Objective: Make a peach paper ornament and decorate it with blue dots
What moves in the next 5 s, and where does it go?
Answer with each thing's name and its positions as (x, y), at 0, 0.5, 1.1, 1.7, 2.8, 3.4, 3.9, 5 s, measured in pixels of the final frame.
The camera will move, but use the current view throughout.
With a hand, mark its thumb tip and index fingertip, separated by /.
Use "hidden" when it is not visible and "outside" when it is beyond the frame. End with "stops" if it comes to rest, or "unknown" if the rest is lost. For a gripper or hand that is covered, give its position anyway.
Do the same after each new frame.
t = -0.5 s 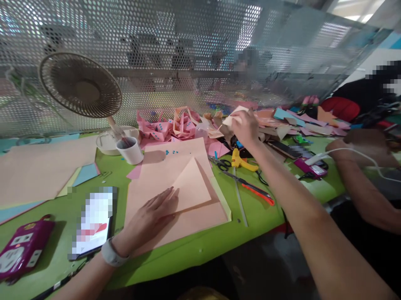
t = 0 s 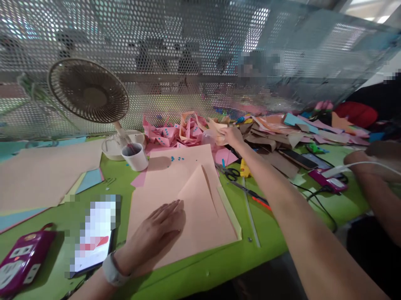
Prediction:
triangular peach paper: (197, 197) (196, 200) (190, 188) (190, 185) (182, 189) (184, 189) (186, 203) (184, 210)
peach paper offcut strip: (218, 131) (224, 140) stops
left hand: (178, 229)/(186, 206) (178, 224)/(172, 203) (170, 212)/(169, 207) (159, 217)/(155, 219) (157, 217)/(157, 212) (141, 215)/(158, 203) (175, 245)/(180, 223) (175, 233)/(180, 229)
right hand: (222, 134)/(218, 134) (198, 170)/(193, 165) (200, 186)/(201, 187) (221, 181)/(217, 172) (204, 200)/(200, 189) (221, 192)/(211, 192) (209, 215)/(199, 212) (191, 218)/(187, 198)

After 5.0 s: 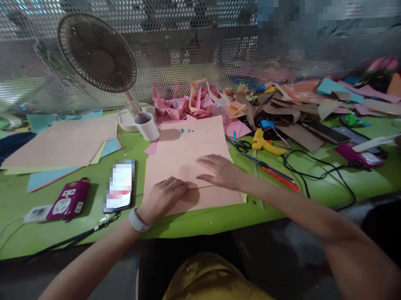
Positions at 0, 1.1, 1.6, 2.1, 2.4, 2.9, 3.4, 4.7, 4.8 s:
triangular peach paper: (192, 175) (186, 175) (192, 173) (197, 172) (200, 171) stops
left hand: (183, 191)/(188, 189) (165, 185)/(158, 191) (188, 200)/(186, 177) (204, 212)/(203, 180) stops
right hand: (198, 180)/(195, 164) (202, 182)/(206, 183) (203, 182)/(205, 183) (205, 182)/(208, 182) (220, 180)/(222, 180) (226, 178)/(229, 179) (226, 179)/(231, 180) (203, 208)/(201, 179) (205, 208)/(202, 179)

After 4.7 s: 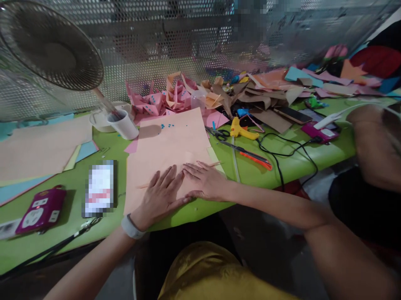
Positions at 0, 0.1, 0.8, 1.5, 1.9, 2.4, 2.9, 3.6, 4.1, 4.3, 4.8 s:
triangular peach paper: (183, 164) (182, 164) (181, 166) (175, 169) (178, 168) (179, 166) (177, 166) (177, 166) (177, 163) stops
left hand: (188, 199)/(184, 173) (188, 199)/(184, 173) (188, 200)/(185, 173) (175, 203)/(170, 174) (159, 209)/(153, 178) (162, 194)/(164, 177) (167, 183)/(175, 178) (169, 181)/(174, 180) (171, 177)/(173, 176) (172, 174)/(174, 175) (171, 172)/(171, 174)
right hand: (186, 197)/(183, 171) (188, 197)/(185, 171) (200, 188)/(198, 164) (194, 196)/(189, 167) (207, 189)/(203, 162) (202, 175)/(198, 170) (194, 172)/(192, 174) (190, 172)/(191, 172) (189, 168)/(189, 170) (187, 169)/(188, 169) (186, 171)/(189, 167)

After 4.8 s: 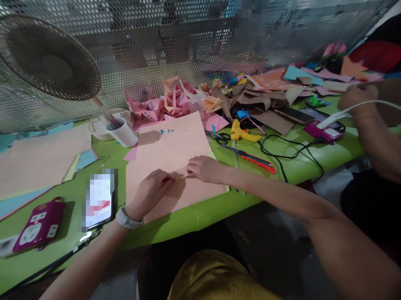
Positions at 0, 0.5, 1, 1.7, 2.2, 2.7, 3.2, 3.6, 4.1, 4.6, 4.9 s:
triangular peach paper: (178, 167) (184, 167) (181, 170) (170, 173) (172, 172) (169, 175) (177, 174) stops
left hand: (172, 179)/(172, 182) (168, 181)/(166, 183) (157, 186)/(155, 188) (153, 187)/(151, 190) (153, 187)/(151, 190) (149, 187)/(146, 192) (190, 198)/(179, 173) (185, 193)/(182, 177) (172, 180)/(170, 184) (171, 179)/(167, 185) (172, 179)/(164, 187)
right hand: (188, 177)/(190, 173) (203, 170)/(206, 168) (206, 168)/(209, 167) (187, 178)/(190, 175) (185, 180)/(188, 176) (187, 178)/(191, 176) stops

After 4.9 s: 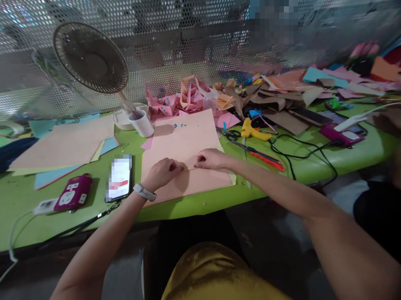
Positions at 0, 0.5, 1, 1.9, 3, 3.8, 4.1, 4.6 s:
triangular peach paper: (189, 163) (198, 159) (189, 160) (179, 167) (186, 165) (195, 162) (187, 165) (182, 164)
left hand: (182, 167)/(174, 173) (182, 166)/(175, 173) (182, 166)/(175, 172) (163, 169)/(158, 167) (191, 181)/(186, 165) (192, 182)/(188, 164) (192, 183)/(189, 166) (187, 189)/(176, 168)
right hand: (195, 167)/(200, 166) (217, 155)/(218, 155) (188, 189)/(187, 165) (188, 190)/(186, 167) (191, 187)/(188, 168) (213, 177)/(215, 155) (193, 184)/(190, 163) (192, 189)/(189, 165)

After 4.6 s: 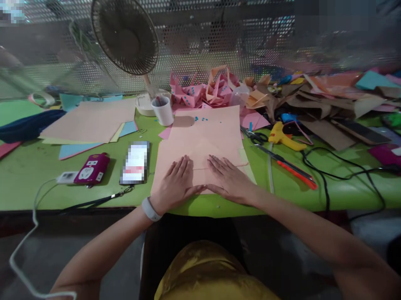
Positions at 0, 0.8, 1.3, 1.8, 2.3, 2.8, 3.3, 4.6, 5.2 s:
triangular peach paper: (200, 160) (209, 157) (206, 159) (206, 161) (202, 162) (199, 163) (211, 162) (213, 165) (208, 168)
left hand: (202, 188)/(193, 162) (195, 164)/(187, 160) (206, 166)/(198, 165) (207, 167)/(197, 168) (190, 168)/(178, 170) (183, 168)/(163, 170) (214, 181)/(216, 160) (197, 183)/(203, 178) (196, 178)/(194, 177)
right hand: (207, 188)/(207, 162) (225, 163)/(229, 156) (211, 168)/(218, 168) (209, 168)/(214, 166) (212, 167)/(218, 165) (212, 168)/(222, 166) (215, 168)/(224, 166) (231, 176)/(229, 176) (222, 177)/(225, 175)

